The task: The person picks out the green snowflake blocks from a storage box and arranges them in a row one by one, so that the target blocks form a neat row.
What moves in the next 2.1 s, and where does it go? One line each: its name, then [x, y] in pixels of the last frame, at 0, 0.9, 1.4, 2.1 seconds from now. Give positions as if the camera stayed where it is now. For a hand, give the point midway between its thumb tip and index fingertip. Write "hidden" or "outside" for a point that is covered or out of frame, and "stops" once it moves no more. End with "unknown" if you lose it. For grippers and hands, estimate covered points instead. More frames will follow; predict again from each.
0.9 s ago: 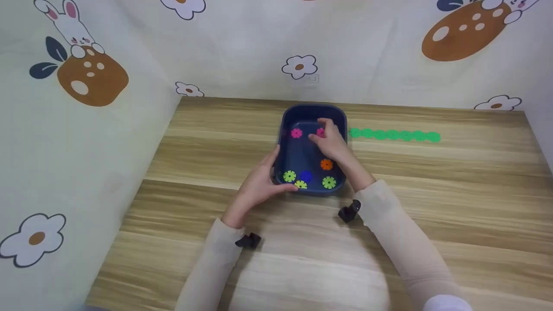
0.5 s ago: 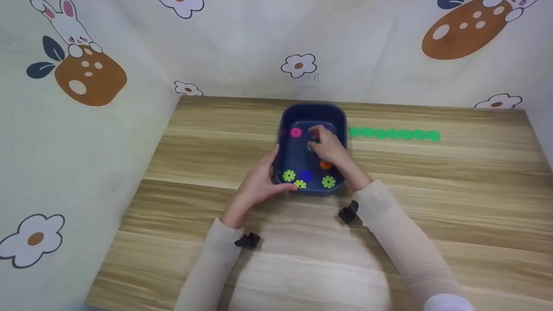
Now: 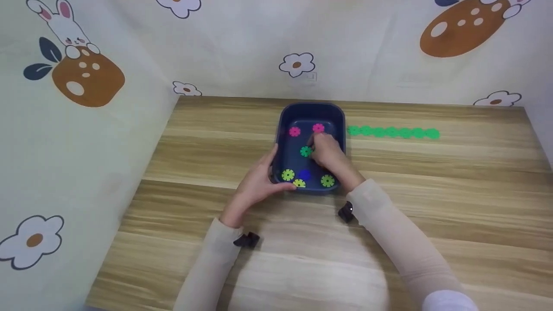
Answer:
green snowflake block: [306, 151] [295, 149] [346, 122] [448, 125]
right hand: [306, 153] [295, 146] [348, 121] [451, 125]

